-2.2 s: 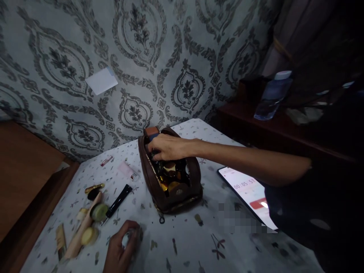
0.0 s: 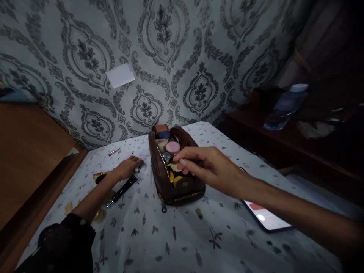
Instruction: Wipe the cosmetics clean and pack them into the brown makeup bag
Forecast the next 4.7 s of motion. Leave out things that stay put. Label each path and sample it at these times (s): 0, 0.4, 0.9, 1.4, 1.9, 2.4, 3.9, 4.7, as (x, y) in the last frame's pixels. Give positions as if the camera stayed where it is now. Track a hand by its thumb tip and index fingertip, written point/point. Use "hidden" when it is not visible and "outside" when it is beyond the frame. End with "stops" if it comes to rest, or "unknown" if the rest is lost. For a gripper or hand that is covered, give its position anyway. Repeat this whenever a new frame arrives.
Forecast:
pink tube with silver cap: (137, 167) (134, 173) (112, 237) outside (105, 269) outside (106, 264) (84, 263)
small white wipe: hidden hidden hidden (71, 271) (63, 257) (88, 258) (108, 246) (116, 251)
left hand: (132, 170)/(143, 165) (129, 174)/(135, 171) (116, 239)/(119, 225) (71, 267)/(87, 254) (68, 247)/(84, 258) outside/(89, 268) (113, 272)/(114, 238) (108, 263)/(118, 254)
right hand: (179, 163)/(173, 166) (158, 228)/(149, 222) (109, 260)/(109, 230) outside/(112, 268) outside/(112, 272) outside (118, 252)/(119, 235) (125, 256)/(125, 246)

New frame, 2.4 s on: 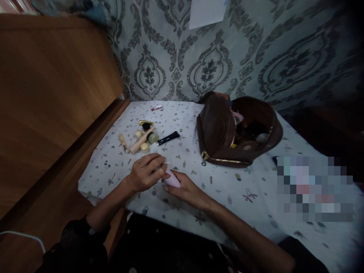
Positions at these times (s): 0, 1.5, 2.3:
pink tube with silver cap: (171, 179) (170, 175) (151, 168)
small white wipe: (167, 164) (167, 167) (173, 172)
left hand: (168, 175)/(166, 170) (170, 182)/(171, 164) (167, 176)/(173, 174)
right hand: (162, 188)/(163, 183) (173, 173)/(172, 165) (172, 179)/(174, 173)

